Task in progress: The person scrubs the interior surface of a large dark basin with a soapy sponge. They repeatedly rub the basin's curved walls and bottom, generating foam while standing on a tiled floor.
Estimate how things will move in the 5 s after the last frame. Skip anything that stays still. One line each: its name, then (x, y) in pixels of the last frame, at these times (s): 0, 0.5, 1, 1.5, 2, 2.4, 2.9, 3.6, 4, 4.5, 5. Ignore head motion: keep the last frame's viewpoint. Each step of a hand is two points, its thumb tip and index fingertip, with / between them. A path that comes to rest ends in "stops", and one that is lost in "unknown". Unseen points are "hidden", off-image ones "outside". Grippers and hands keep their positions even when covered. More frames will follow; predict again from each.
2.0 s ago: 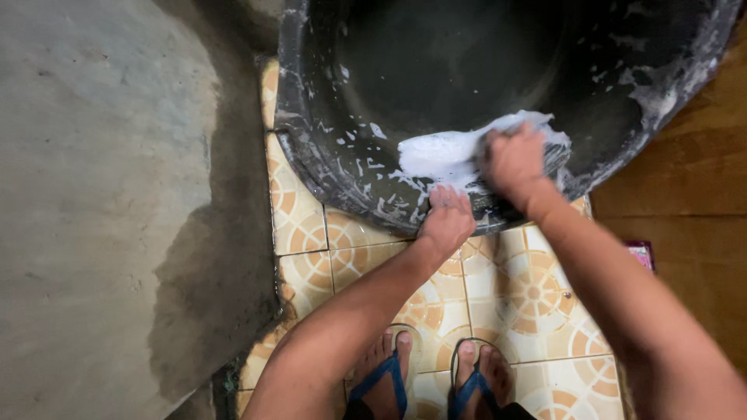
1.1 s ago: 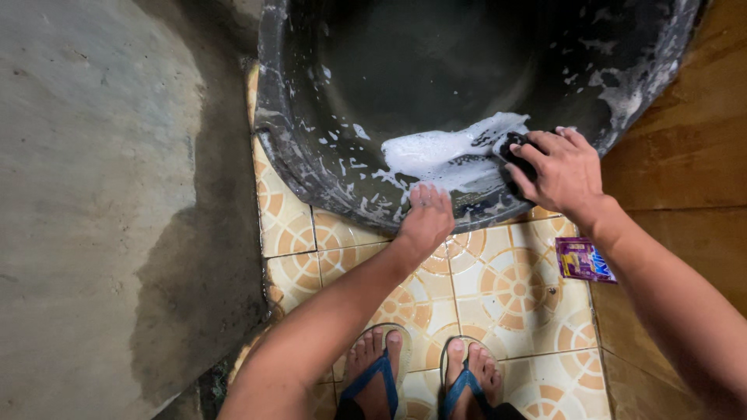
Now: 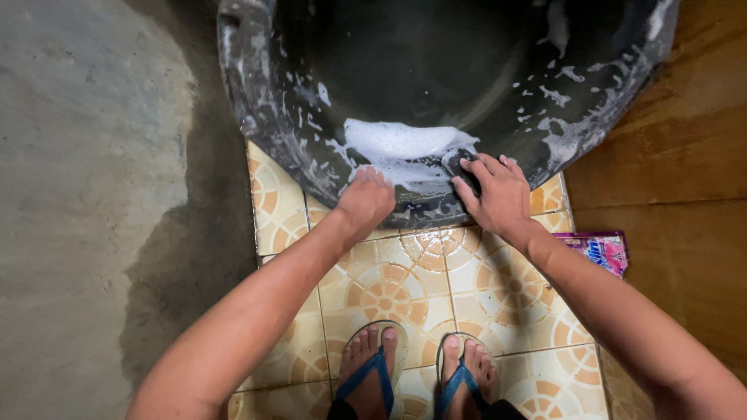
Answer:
dark scrubbing sponge: (463, 169) (464, 167) (451, 156) (480, 147) (482, 142) (445, 163) (453, 164) (487, 125) (497, 119) (489, 122) (491, 122)
left hand: (373, 208)/(379, 188) (421, 210)/(427, 184) stops
right hand: (456, 181)/(464, 163) (458, 175)/(464, 159) (443, 167)/(447, 151) (472, 157)/(481, 139) (475, 149)/(489, 135) (439, 174)/(439, 157) (449, 176)/(452, 159) (475, 142)/(484, 124) (487, 139)/(495, 120) stops

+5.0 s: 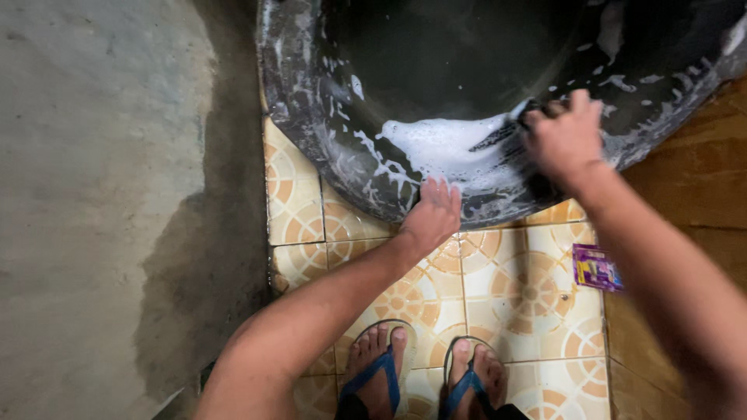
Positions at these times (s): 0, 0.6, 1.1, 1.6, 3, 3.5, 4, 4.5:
large dark plastic basin: (481, 77) (483, 79) (484, 82) (482, 81) (487, 64) stops
dark scrubbing sponge: (532, 121) (482, 148) (477, 153) (467, 154) (473, 156) (471, 148) (465, 154) (462, 157)
right hand: (523, 137)/(531, 122) (469, 161)/(474, 143) (474, 164)/(475, 149) (466, 171)/(470, 155) (464, 166)/(468, 149) (464, 163)/(466, 146) (462, 170)/(463, 151) (466, 171)/(469, 151)

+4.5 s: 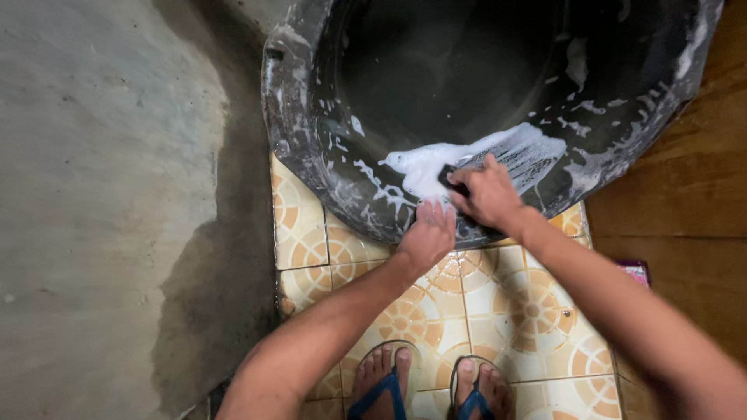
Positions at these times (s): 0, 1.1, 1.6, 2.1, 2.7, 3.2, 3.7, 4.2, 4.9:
dark scrubbing sponge: (454, 181) (518, 151) (516, 149) (506, 152) (463, 174) (462, 189) (469, 187) (528, 177) (501, 196)
left hand: (443, 230)/(447, 205) (444, 233)/(449, 208) (445, 231)/(449, 207) (444, 232)/(449, 207) (444, 232)/(448, 206) (443, 234)/(447, 208) (442, 232)/(447, 208) (438, 228)/(445, 205) (408, 218)/(417, 198)
right hand: (459, 194)/(460, 175) (512, 166)/(513, 151) (511, 163)/(514, 145) (497, 164)/(507, 148) (461, 187)/(456, 173) (464, 202)/(462, 183) (465, 203)/(466, 185) (529, 195)/(525, 177) (498, 211)/(501, 192)

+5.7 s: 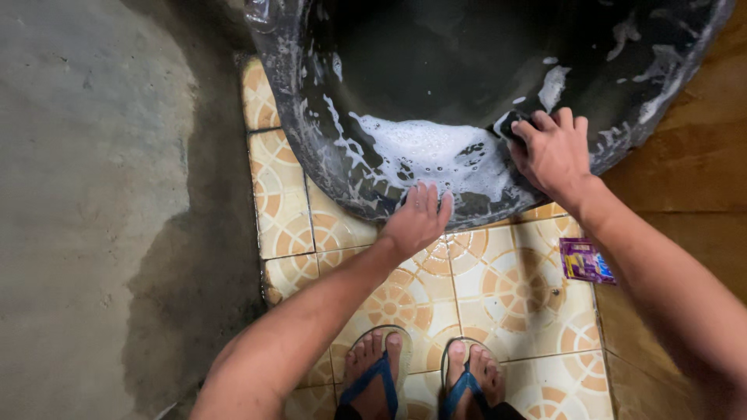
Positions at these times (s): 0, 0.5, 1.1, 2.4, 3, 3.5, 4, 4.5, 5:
dark scrubbing sponge: (517, 128) (518, 120) (470, 148) (492, 128) (449, 162) (458, 166) (477, 160) (508, 151) (515, 127)
right hand: (510, 144)/(514, 132) (512, 142)/(518, 123) (462, 161)/(460, 144) (490, 152)/(486, 133) (465, 185)/(442, 159) (473, 192)/(449, 169) (479, 179)/(463, 160) (514, 169)/(497, 155) (523, 152)/(500, 130)

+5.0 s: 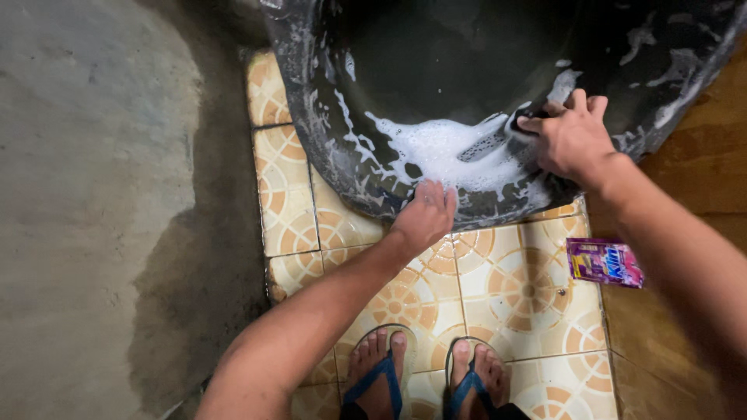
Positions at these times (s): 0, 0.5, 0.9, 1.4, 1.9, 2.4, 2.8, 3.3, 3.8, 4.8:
large dark plastic basin: (479, 77) (479, 79) (481, 81) (482, 81) (480, 80) (476, 79) (473, 77) (475, 78) (476, 79) (479, 56)
dark scrubbing sponge: (528, 125) (524, 123) (542, 113) (531, 118) (523, 127) (500, 142) (514, 127) (513, 127) (517, 139) (523, 152)
right hand: (535, 150)/(512, 128) (525, 142)/(518, 123) (534, 146)/(534, 117) (534, 139)/(523, 119) (517, 149)/(512, 131) (502, 156)/(505, 144) (504, 146)/(505, 137) (503, 150)/(503, 133) (515, 161)/(512, 140) (511, 166)/(517, 149)

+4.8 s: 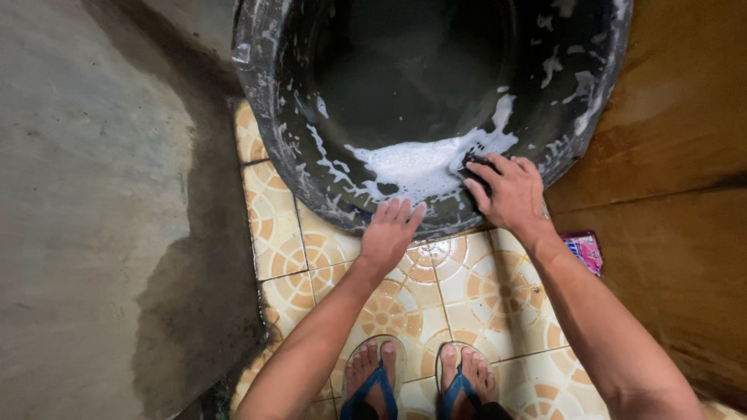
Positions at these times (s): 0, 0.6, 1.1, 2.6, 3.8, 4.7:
large dark plastic basin: (430, 91) (433, 103) (428, 112) (431, 104) (434, 108) (440, 103)
dark scrubbing sponge: (476, 168) (452, 187) (449, 188) (473, 140) (416, 185) (469, 158)
left hand: (405, 227)/(419, 203) (362, 222)/(385, 208) (362, 224)/(315, 225) (380, 210)/(366, 221) (379, 207)/(370, 210) (388, 227)/(373, 234)
right hand: (468, 180)/(471, 165) (443, 198)/(447, 183) (443, 197)/(449, 182) (466, 157)/(473, 144) (412, 195)/(414, 180) (466, 174)/(468, 157)

